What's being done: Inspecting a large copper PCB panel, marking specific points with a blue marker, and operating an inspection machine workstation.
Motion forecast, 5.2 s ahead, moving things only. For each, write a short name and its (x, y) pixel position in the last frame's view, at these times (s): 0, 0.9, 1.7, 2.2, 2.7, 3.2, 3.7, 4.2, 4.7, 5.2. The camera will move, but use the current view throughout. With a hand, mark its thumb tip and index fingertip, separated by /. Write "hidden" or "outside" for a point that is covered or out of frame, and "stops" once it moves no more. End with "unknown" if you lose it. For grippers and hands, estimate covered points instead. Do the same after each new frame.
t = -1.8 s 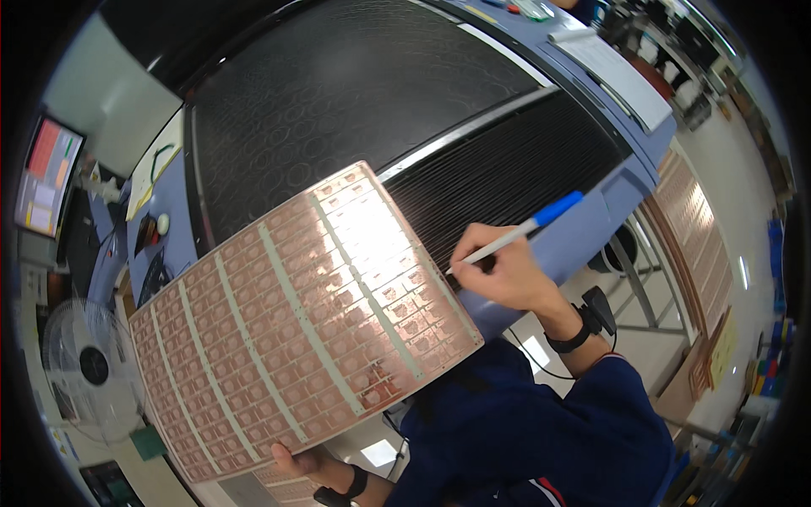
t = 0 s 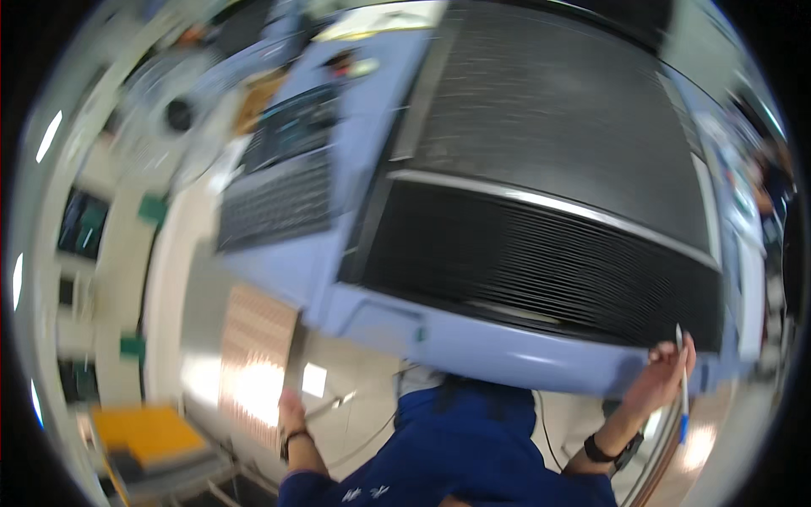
copper PCB panel: (257, 361) hidden hidden hidden hidden (232, 375) stops
copper PCB panel: (694, 446) (685, 458) hidden (762, 183) (740, 155) (680, 185) (659, 85) (584, 82) (566, 147) (566, 144)
white marker with blue cap: (682, 384) (641, 470) hidden (649, 360) (630, 356) (668, 392) (742, 260) (631, 133) (536, 228) (530, 229)
left hand: (291, 389)/(289, 384) (262, 241)/(287, 248) (272, 252)/(295, 256) (283, 250)/(301, 260) unknown
right hand: (685, 354)/(684, 333) (645, 481)/(657, 478) unknown

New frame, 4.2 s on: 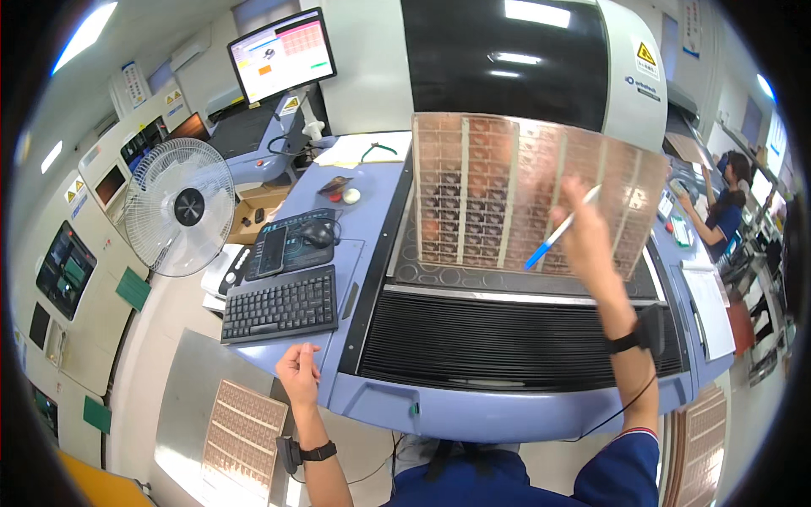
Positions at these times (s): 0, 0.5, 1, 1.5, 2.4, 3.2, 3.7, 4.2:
copper PCB panel: (526, 196) (517, 250) (516, 247) (512, 222) hidden hidden hidden hidden
white marker with blue cap: (563, 227) (500, 318) (495, 319) (503, 317) (510, 330) stops
left hand: (306, 344)/(318, 353) (302, 344)/(314, 353) (260, 337)/(246, 319) (434, 474)/(467, 440) outside/(515, 501) (362, 490)/outside (308, 416)/outside (290, 398)/outside
right hand: (555, 215)/(558, 185) (497, 303)/(508, 291) (484, 318)/(494, 294) (500, 306)/(506, 287) (497, 319)/(502, 299) (499, 320)/(501, 301) stops

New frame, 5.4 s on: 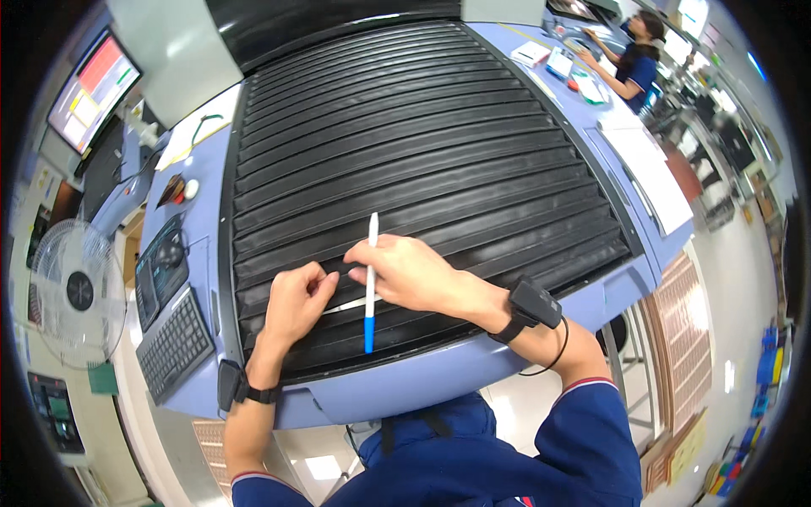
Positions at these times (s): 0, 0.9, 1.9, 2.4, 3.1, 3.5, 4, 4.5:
copper PCB panel: (339, 144) (339, 144) (339, 144) (339, 144) (339, 144) (339, 144) (343, 172) (335, 151)
white marker with blue cap: (371, 283) (387, 299) (292, 358) (306, 359) (409, 238) (449, 178) (428, 207) (427, 197)
left hand: (337, 277)/(322, 285) (355, 286)/(341, 295) (342, 253)/(335, 259) (358, 253)/(355, 254) (347, 265)/(340, 268) (260, 237)/(254, 246) (298, 252)/(273, 230) (204, 241)/(191, 225)
right hand: (356, 275)/(359, 259) (371, 294)/(362, 278) (296, 393)/(251, 338) (307, 374)/(268, 336) (381, 219)/(394, 219) (428, 155)/(431, 151) (414, 203)/(412, 180) (404, 190)/(405, 167)

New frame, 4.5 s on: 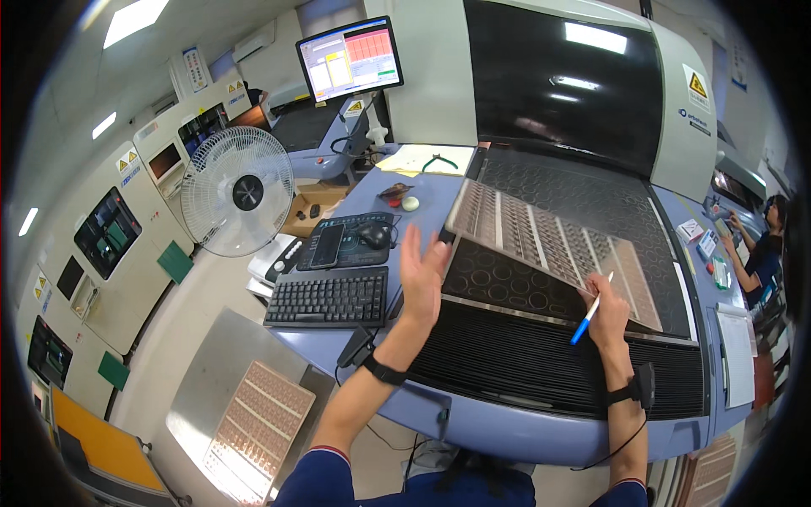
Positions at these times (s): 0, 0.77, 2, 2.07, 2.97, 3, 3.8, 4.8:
copper PCB panel: (551, 247) (525, 175) (539, 260) (536, 259) (533, 255) (533, 254) (558, 261) (551, 222)
white marker with blue cap: (592, 308) (595, 405) (597, 349) (592, 351) (591, 348) (588, 347) (570, 345) (576, 332)
left hand: (446, 249)/(425, 230) (574, 338)/(551, 243) (503, 322)/(485, 290) (502, 323)/(484, 292) (493, 326)/(477, 295) (491, 326)/(475, 296) (376, 314)/(357, 288) outside
right hand: (579, 297)/(588, 281) (595, 347)/(594, 332) (593, 323)/(593, 308) (590, 326)/(589, 311) (582, 340)/(585, 315) (580, 340)/(583, 315) (562, 333)/(571, 314) (566, 316)/(571, 303)

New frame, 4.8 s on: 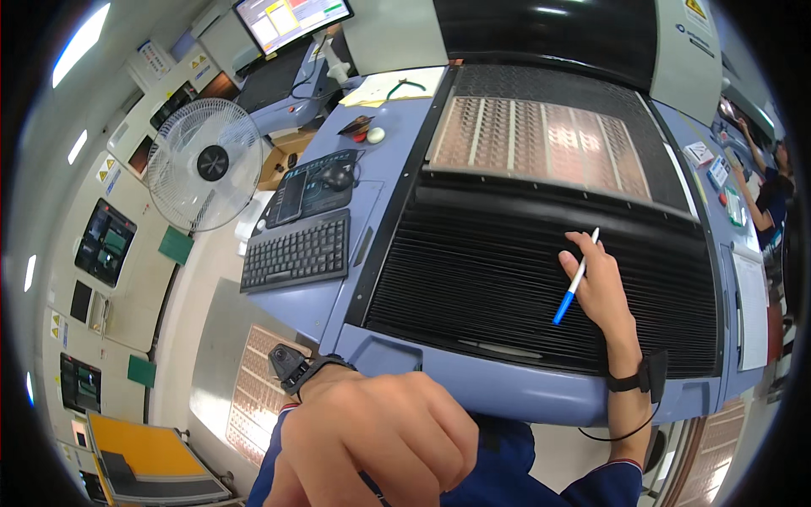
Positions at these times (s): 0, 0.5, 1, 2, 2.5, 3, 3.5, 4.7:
white marker with blue cap: (577, 275) (575, 280) (568, 291) (562, 316) (551, 329) (547, 335) stops
left hand: outside outside (484, 252)/(461, 264) (489, 268)/(468, 277) (503, 298)/(484, 297) (499, 302)/(488, 297) (499, 299)/(486, 297) (501, 302)/(493, 299)
right hand: (564, 256)/(570, 238) (562, 258)/(569, 242) (554, 273)/(561, 252) (540, 301)/(541, 278) (530, 320)/(521, 284) (525, 326)/(513, 293) stops

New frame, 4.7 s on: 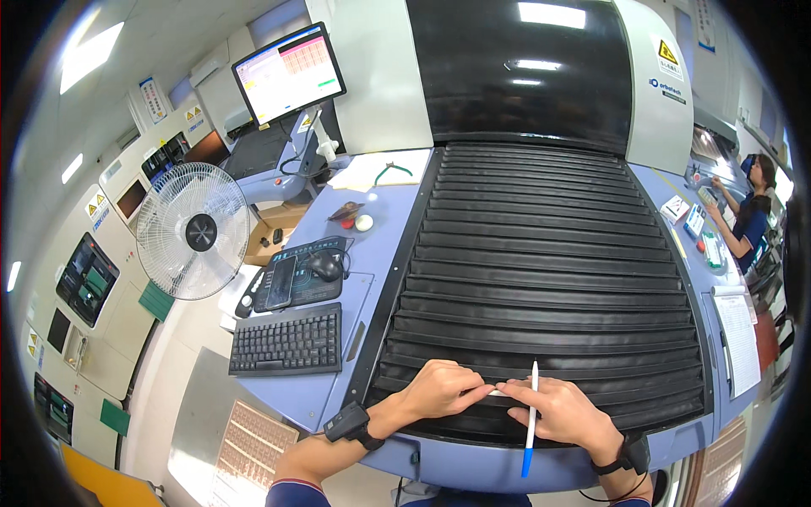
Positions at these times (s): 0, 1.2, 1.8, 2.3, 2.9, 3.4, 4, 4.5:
white marker with blue cap: (531, 418) (530, 419) (530, 420) (531, 418) (535, 417) (548, 408) (607, 348) (605, 350)
right hand: (511, 415)/(502, 386) (512, 416)/(503, 386) (511, 417)/(502, 390) (511, 415)/(504, 387) (515, 413)/(509, 387) (536, 394)/(526, 375) (584, 321)/(581, 313) (589, 320)/(587, 306)

